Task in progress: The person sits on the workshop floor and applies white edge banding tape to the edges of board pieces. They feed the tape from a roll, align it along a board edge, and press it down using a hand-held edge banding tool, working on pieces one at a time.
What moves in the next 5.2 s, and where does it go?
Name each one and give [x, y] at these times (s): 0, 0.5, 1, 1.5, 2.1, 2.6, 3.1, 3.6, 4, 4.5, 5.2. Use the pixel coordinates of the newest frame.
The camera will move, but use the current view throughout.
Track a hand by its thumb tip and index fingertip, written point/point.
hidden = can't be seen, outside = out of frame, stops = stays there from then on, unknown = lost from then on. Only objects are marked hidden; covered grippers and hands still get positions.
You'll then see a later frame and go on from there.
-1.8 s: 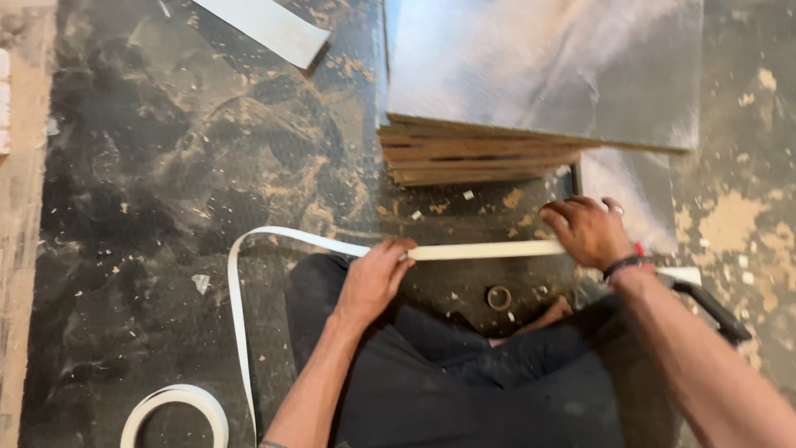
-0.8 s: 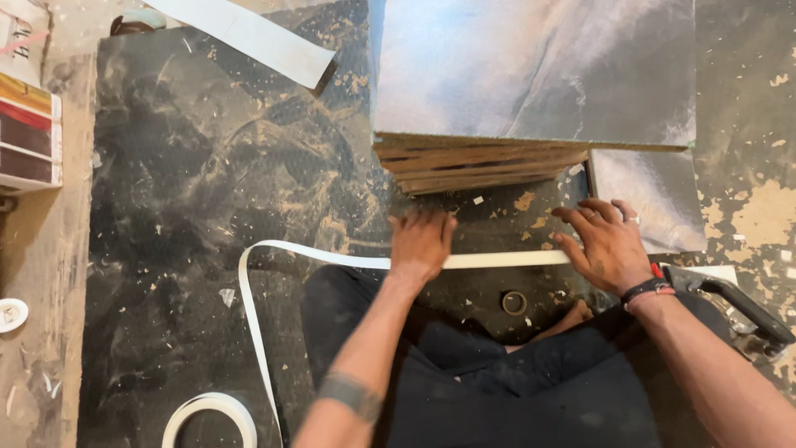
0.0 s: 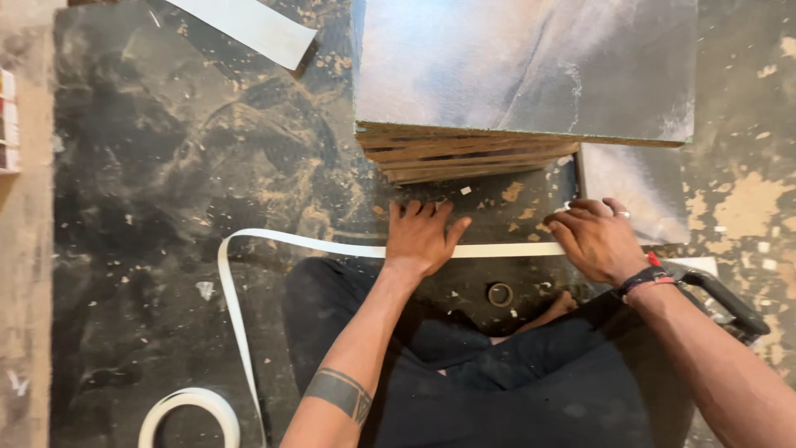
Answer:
grey marbled laminate board: [510, 254] [482, 258] [502, 259] [509, 260] [495, 257] [498, 253] [499, 251] [501, 251] [500, 250] [497, 257] [500, 241]
left hand: [468, 219]/[447, 200] [455, 218]/[442, 206] [584, 221]/[550, 171] [463, 270]/[461, 231] [456, 264]/[449, 238] [464, 259]/[458, 231] [466, 257]/[459, 227] [465, 256]/[460, 226] [466, 256]/[461, 226] [471, 268]/[477, 212] [434, 251]/[434, 211]
right hand: [555, 227]/[548, 214] [484, 221]/[491, 209] [559, 218]/[560, 212] [549, 222]/[553, 211] [530, 218]/[540, 177] [651, 167]/[615, 169] [613, 240]/[625, 244] [608, 239]/[619, 228] [617, 233]/[613, 227] [491, 222]/[499, 189] [548, 217]/[560, 202]

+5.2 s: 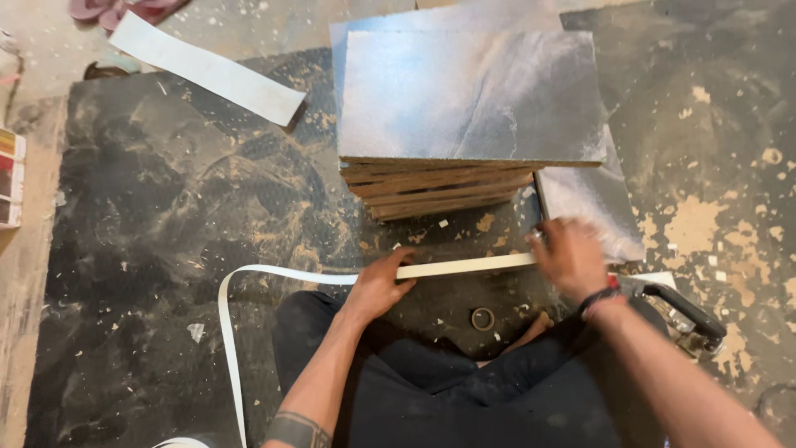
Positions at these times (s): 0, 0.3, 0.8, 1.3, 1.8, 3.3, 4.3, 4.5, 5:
white edge banding tape: [286, 271] [299, 276] [353, 281] [401, 267] [359, 279] [342, 306] [325, 310] [326, 309] [303, 315]
grey marbled laminate board: [479, 269] [479, 267] [469, 268] [464, 267] [477, 267] [466, 275] [461, 274] [462, 272] [422, 278]
black-handled metal iron: [674, 317] [674, 317] [674, 317] [674, 317] [674, 317] [574, 238] [576, 229] [585, 226] [487, 254]
left hand: [418, 282]/[416, 244] [439, 268]/[430, 237] [455, 269]/[452, 243] [419, 266]/[413, 246] [466, 267]/[466, 254] [454, 271]/[454, 259] [448, 271]/[443, 261] [449, 269]/[443, 261] [422, 268]/[418, 260]
right hand: [519, 243]/[530, 230] [474, 276]/[479, 250] [496, 271]/[500, 249] [514, 250]/[517, 229] [517, 258]/[524, 226] [579, 186]/[580, 175] [572, 176]/[593, 166] [582, 173]/[609, 168] [472, 206]/[494, 193]

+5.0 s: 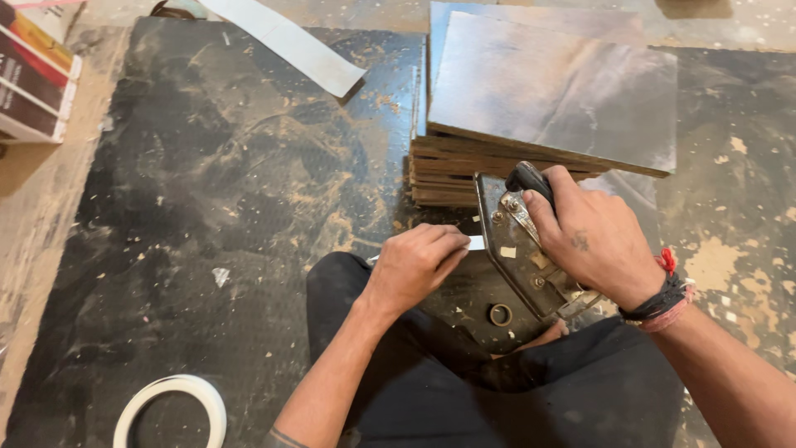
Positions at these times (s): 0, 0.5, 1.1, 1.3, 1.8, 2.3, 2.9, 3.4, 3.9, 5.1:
white edge banding tape: [374, 259] [428, 244] [380, 266] [379, 268] [404, 252] [410, 255] [366, 221] stops
grey marbled laminate board: [475, 253] [452, 257] [457, 263] [458, 262] [452, 255] [452, 255] [452, 255] [452, 255] [452, 255] [515, 253]
black-handled metal iron: [535, 245] [511, 248] [511, 248] [510, 247] [507, 249] [504, 246] [502, 242] [501, 243] [502, 243] [705, 318]
left hand: [464, 250]/[461, 242] [455, 241]/[445, 238] [460, 245]/[458, 254] [460, 245]/[457, 252] [427, 245]/[425, 247] [410, 245]/[389, 217] [482, 409]/[472, 403] [462, 407]/[441, 396] [442, 343]/[438, 328] [451, 251]/[446, 232]
right hand: [529, 197]/[550, 190] [506, 194]/[528, 186] [508, 197]/[530, 190] [506, 194]/[532, 192] [504, 198]/[529, 190] [498, 197]/[523, 194] [488, 194]/[513, 187] [486, 199]/[511, 197] [485, 201]/[508, 195] [698, 293]/[717, 286]

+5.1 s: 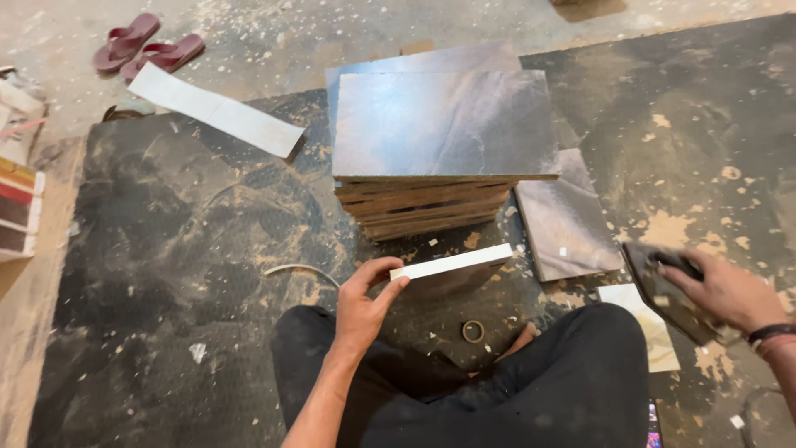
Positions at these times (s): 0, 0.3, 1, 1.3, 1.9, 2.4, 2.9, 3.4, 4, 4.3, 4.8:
grey marbled laminate board: [454, 273] [454, 272] [454, 270] [456, 265] [460, 265] [460, 265] [467, 267] [462, 275] [493, 274] [548, 285] [528, 328]
black-handled metal iron: [672, 290] [656, 333] [665, 334] stops
left hand: [405, 280]/[399, 263] [404, 283]/[396, 267] [405, 276]/[420, 273] [395, 279]/[401, 260] [498, 261]/[481, 222] [446, 282]/[434, 238] [436, 294]/[428, 269] [432, 290]/[426, 273] [490, 309]/[474, 273] [508, 351]/[495, 301] [466, 340]/[468, 331]
right hand: [657, 268]/[677, 257] [638, 311]/[656, 297] [454, 229]/[464, 222] [384, 243]/[399, 217] [496, 285]/[490, 252] [478, 279]/[478, 244] [395, 326]/[371, 258] [470, 274]/[463, 216] [447, 354]/[479, 311] [491, 324]/[501, 309] [574, 356]/[548, 347]

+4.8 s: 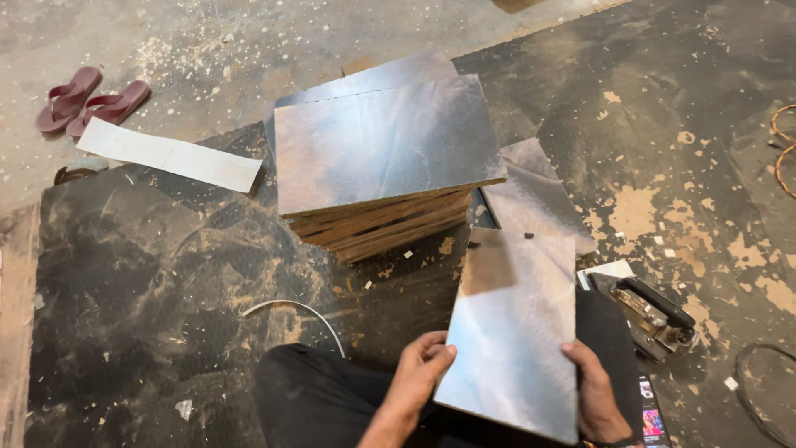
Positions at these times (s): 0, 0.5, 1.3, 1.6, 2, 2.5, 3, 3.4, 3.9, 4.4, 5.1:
grey marbled laminate board: [514, 326] [547, 328] [550, 310] [614, 278] [617, 270] [623, 230] [581, 200] [551, 200] [539, 204] [538, 205] [530, 207]
left hand: [456, 348]/[457, 337] [497, 363]/[491, 348] [472, 351]/[486, 352] [445, 425]/[428, 427] [449, 428]/[427, 439] [450, 426]/[440, 428] [447, 420]/[436, 423] [444, 421]/[434, 421] [443, 423]/[434, 422] [442, 422]/[431, 426] [272, 300]/[269, 289]
right hand: [566, 344]/[540, 339] [605, 402]/[593, 358] [586, 387]/[595, 352] [650, 358]/[648, 324] [665, 345]/[663, 317] [684, 285]/[683, 283] [622, 233]/[617, 225] [581, 220]/[576, 217] [561, 228]/[559, 233] [568, 227]/[565, 233] [552, 293]/[554, 272]

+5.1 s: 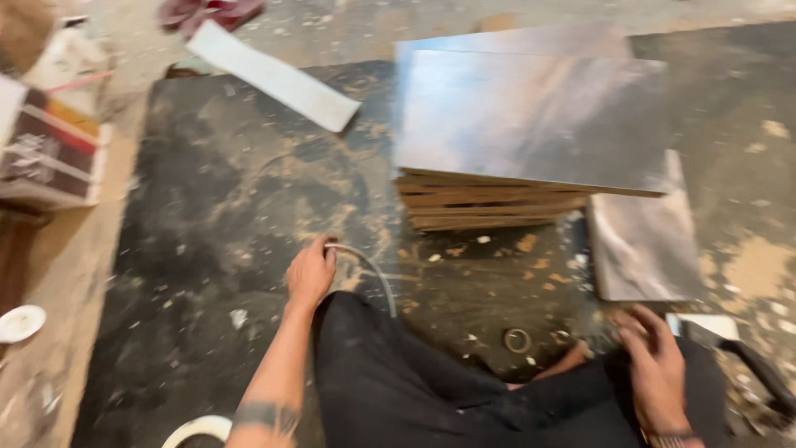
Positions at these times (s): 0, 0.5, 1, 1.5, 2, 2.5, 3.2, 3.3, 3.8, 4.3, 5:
white edge banding tape: [363, 258] [353, 251] [271, 203] [402, 341] [391, 347] [316, 391] [316, 394] [316, 393] [316, 391] [320, 387] [321, 384]
grey marbled laminate board: [535, 119] [535, 119] [535, 119] [537, 170] [502, 276] [517, 298] [542, 293] [550, 294] [534, 298] [496, 288] [492, 273]
left hand: [336, 245]/[335, 234] [408, 270]/[389, 256] [295, 228]/[282, 205] [386, 356]/[393, 325] [390, 357]/[392, 339] [407, 358]/[400, 344] [414, 354]/[407, 341] [413, 355]/[407, 341] [409, 357]/[404, 341] [416, 368]/[413, 351] [412, 370]/[409, 353]
right hand: [626, 326]/[633, 305] [580, 376]/[577, 358] [637, 236]/[654, 220] [622, 262]/[614, 240] [557, 296]/[567, 273] [578, 306]/[584, 277] [589, 310]/[592, 289] [591, 315]/[596, 292] [578, 315]/[582, 291] [551, 305]/[546, 280] [548, 316]/[549, 286]

